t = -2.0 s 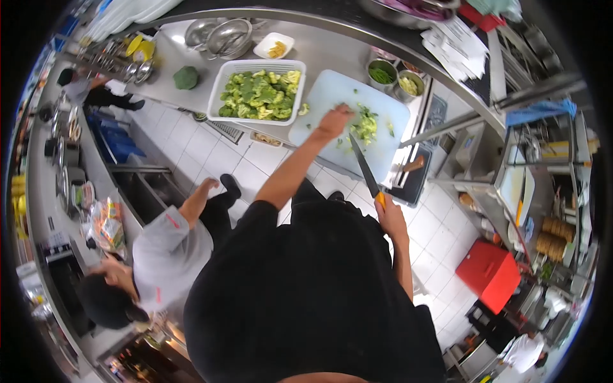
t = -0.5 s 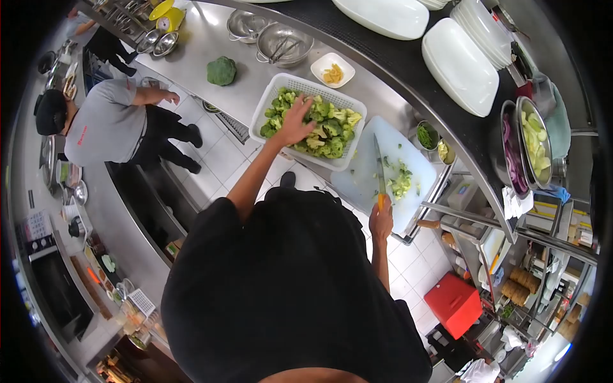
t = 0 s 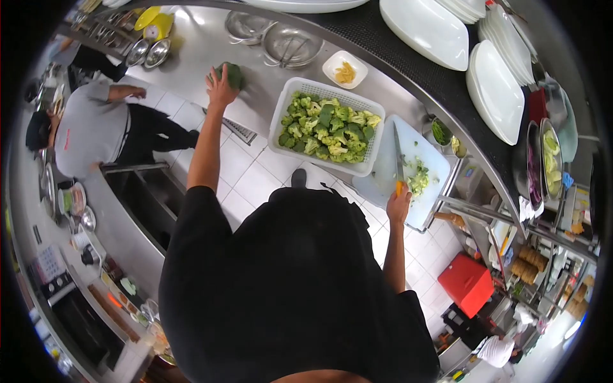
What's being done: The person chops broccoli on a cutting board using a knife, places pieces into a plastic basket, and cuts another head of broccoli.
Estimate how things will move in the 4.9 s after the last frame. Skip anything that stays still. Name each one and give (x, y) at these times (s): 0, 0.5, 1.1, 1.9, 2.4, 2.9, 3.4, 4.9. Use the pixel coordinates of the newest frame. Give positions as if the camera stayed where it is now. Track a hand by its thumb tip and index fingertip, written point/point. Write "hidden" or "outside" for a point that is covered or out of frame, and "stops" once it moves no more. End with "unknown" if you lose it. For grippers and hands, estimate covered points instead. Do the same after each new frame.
chef's knife with yellow handle: (398, 161) (385, 185) (413, 189) (427, 209) (429, 218) (439, 220) (428, 229) (433, 212)
head of broccoli: (230, 77) (221, 75) (285, 163) (404, 196) (406, 185) (408, 186) (411, 191) (405, 176)
left hand: (237, 91)/(225, 64) (230, 82)/(207, 74) (274, 177)/(285, 155) (404, 194)/(400, 179) (404, 190)/(404, 179) (403, 192)/(405, 182) (405, 198)/(409, 192) (400, 179)/(396, 170)
right hand: (395, 192)/(404, 182) (388, 216)/(392, 211) (415, 218)/(418, 214) (426, 233)/(432, 222) (427, 249)/(434, 235) (435, 253)/(441, 239) (431, 254)/(433, 241) (430, 249)/(434, 234)

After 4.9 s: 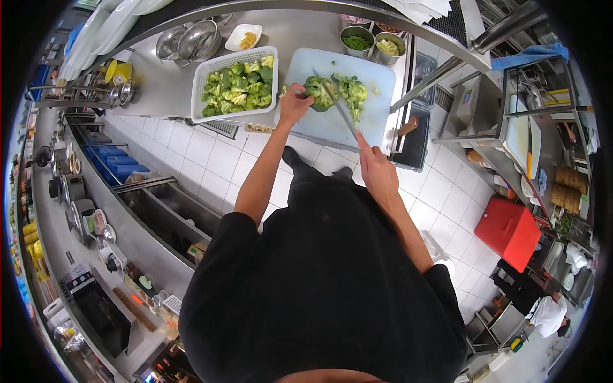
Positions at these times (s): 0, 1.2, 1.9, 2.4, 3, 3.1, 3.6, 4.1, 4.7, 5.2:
chef's knife with yellow handle: (340, 108) (347, 128) (341, 134) (345, 138) (344, 132) (345, 127) (346, 127) (344, 131) (345, 135) (347, 135)
head of broccoli: (320, 94) (318, 98) (321, 102) stops
left hand: (312, 99)/(304, 92) (311, 90)/(303, 89) (297, 93)/(292, 92) (305, 103)/(309, 90) (313, 110)/(310, 104) (304, 105)/(300, 102) (309, 94)/(308, 81) (316, 104)/(307, 100) (259, 82)/(247, 75) (314, 102)/(315, 91)
right hand: (366, 159)/(360, 136) (370, 170)/(367, 149) (364, 168)/(359, 148) (367, 171)/(363, 151) (364, 171)/(363, 151) (366, 170)/(364, 148) (368, 169)/(365, 148) (365, 167)/(361, 146) (367, 171)/(363, 151) (371, 171)/(366, 152)

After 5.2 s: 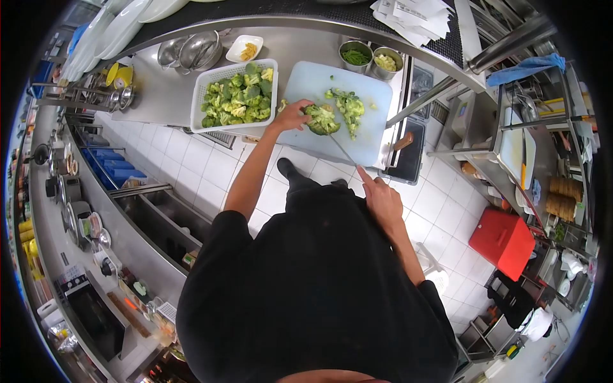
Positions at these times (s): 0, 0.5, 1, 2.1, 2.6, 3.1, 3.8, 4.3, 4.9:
chef's knife with yellow handle: (344, 151) (341, 140) (345, 149) (336, 140) (341, 146) (344, 148) (348, 132) (351, 145) (349, 145)
left hand: (312, 117)/(313, 105) (316, 122)/(309, 112) (286, 101)/(277, 90) (312, 120)/(305, 111) (296, 109)/(289, 103) (270, 85)/(262, 71) (317, 122)/(312, 114) (252, 99)/(242, 92) (325, 123)/(318, 102)

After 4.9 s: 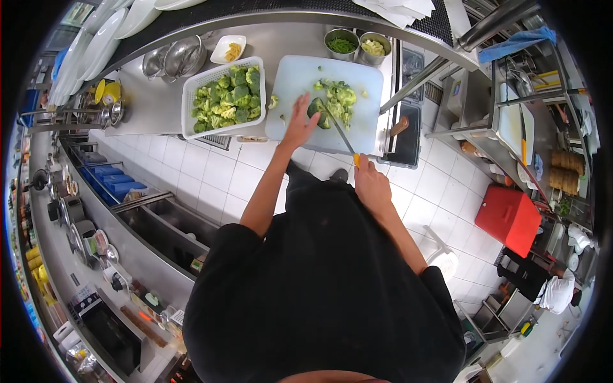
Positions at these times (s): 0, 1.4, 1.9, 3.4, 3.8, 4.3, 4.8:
chef's knife with yellow handle: (343, 136) (349, 140) (343, 135) (334, 137) (326, 136) (325, 133) (324, 129)
head of broccoli: (319, 113) (299, 106) (303, 97) hidden hidden hidden hidden
left hand: (317, 115)/(307, 95) (300, 113)/(279, 103) (304, 107)/(292, 84) (296, 118)/(289, 102) (289, 116)/(289, 106) (288, 117)/(290, 106) (284, 115)/(291, 109)
right hand: (358, 171)/(364, 159) (367, 172)/(375, 167) (365, 166)/(374, 161) (354, 165)/(364, 158) (349, 161)/(357, 154) (349, 157)/(355, 148) (347, 150)/(351, 143)

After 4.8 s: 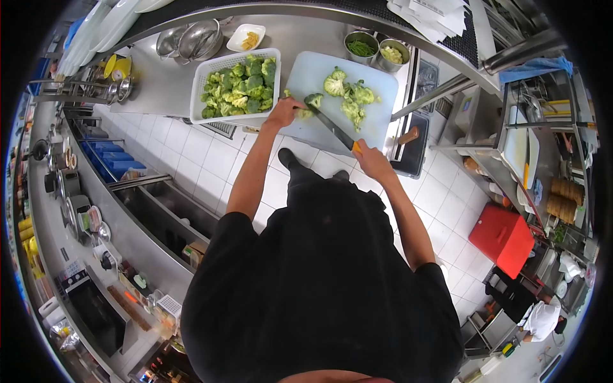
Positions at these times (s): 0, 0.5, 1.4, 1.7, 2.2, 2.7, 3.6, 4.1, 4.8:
chef's knife with yellow handle: (335, 129) (354, 147) (346, 148) (357, 152) (354, 148) (359, 146) (341, 134) (347, 146) (338, 131)
large broccoli chunk: (334, 82) (334, 82) (334, 82) (334, 82) (334, 82) (334, 75) (316, 102) (319, 101) (321, 100)
left hand: (295, 111)/(304, 105) (227, 81)/(224, 70) (311, 104)/(315, 95) (315, 104)/(319, 95) (247, 88)/(240, 75) (339, 87)/(331, 65) (309, 115)/(306, 105) (223, 88)/(209, 84) (314, 107)/(317, 97)
right hand: (355, 153)/(360, 146) (371, 178)/(379, 172) (363, 175)/(367, 170) (373, 181)/(377, 176) (370, 178)/(376, 171) (372, 178)/(379, 171) (360, 162)/(366, 156) (365, 176)/(372, 169) (355, 161)/(362, 155)

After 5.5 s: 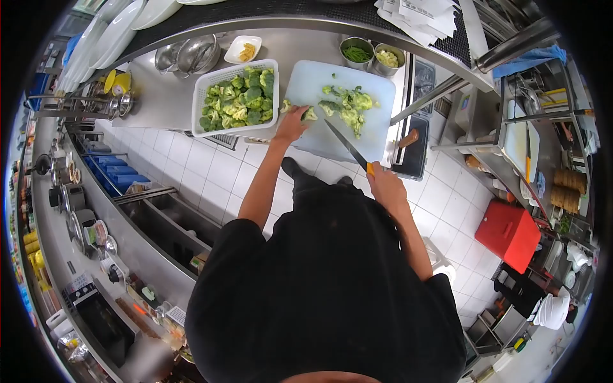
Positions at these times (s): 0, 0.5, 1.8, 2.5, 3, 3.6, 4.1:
chef's knife with yellow handle: (350, 147) (341, 144) (352, 153) (343, 140) (340, 143) (347, 152) (404, 181)
broccoli floret: hidden hidden hidden hidden (306, 119) (261, 96) hidden
left hand: (307, 124)/(309, 105) (310, 125)/(307, 110) (319, 114)/(323, 105) (313, 119)/(316, 110) (308, 118)/(300, 112) (267, 100)/(259, 92) (310, 117)/(313, 102)
right hand: (368, 176)/(377, 169) (360, 173)/(366, 165) (367, 185)/(377, 178) (363, 168)/(370, 164) (359, 173)/(367, 167) (367, 177)/(373, 170) (408, 211)/(414, 212)

